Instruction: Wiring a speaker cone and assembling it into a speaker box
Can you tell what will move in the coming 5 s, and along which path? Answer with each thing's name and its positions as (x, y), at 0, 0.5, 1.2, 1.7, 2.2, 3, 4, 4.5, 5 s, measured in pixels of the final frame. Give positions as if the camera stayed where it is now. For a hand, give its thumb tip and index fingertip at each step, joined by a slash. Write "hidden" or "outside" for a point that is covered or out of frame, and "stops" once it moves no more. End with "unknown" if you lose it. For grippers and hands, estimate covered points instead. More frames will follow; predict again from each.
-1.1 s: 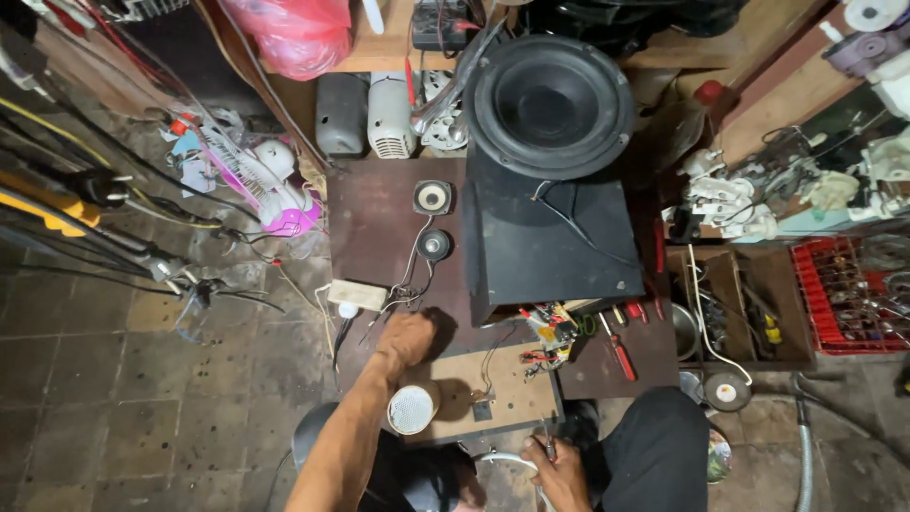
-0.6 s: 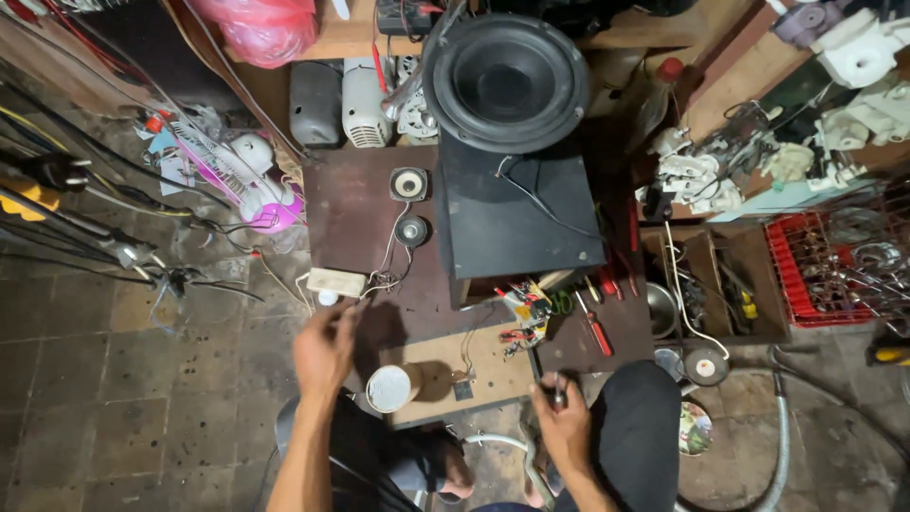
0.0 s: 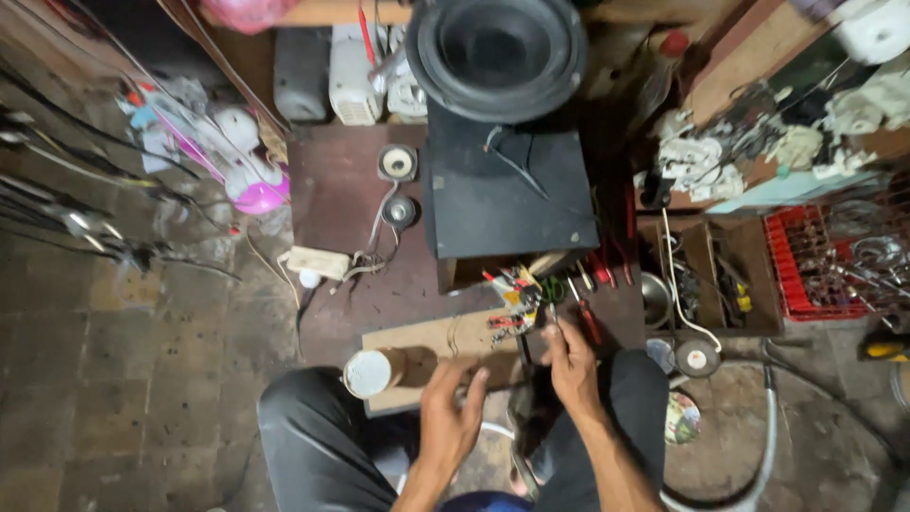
small metal hand tool: (550, 319) (534, 311) hidden hidden hidden hidden hidden hidden hidden
left hand: (484, 376)/(479, 364) (528, 306)/(515, 296) (528, 293)/(516, 287) (524, 296)/(516, 293) (515, 317)/(517, 329) stops
right hand: (552, 335)/(549, 315) (539, 322)/(537, 306) (539, 313)/(535, 296) (537, 308)/(534, 298) (534, 311)/(534, 316) (535, 308)/(535, 317) (536, 312)/(541, 326) (528, 320)/(530, 323) (537, 317)/(533, 299)

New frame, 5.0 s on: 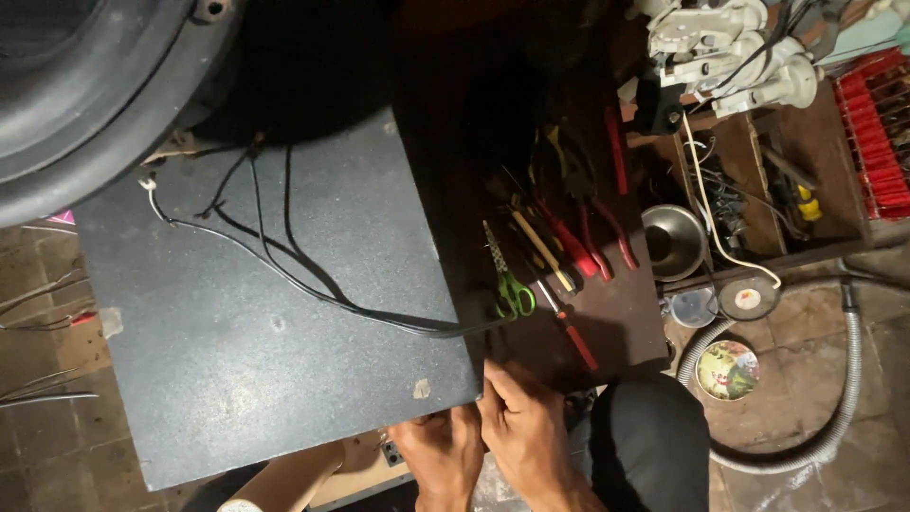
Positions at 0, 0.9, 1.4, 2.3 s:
left hand: (454, 393)/(458, 404) (454, 388)/(452, 398) (447, 385)/(442, 393) (472, 500)/(472, 502)
right hand: (484, 387)/(474, 362) (493, 381)/(486, 364) (485, 371)/(488, 361) (505, 391)/(500, 373)

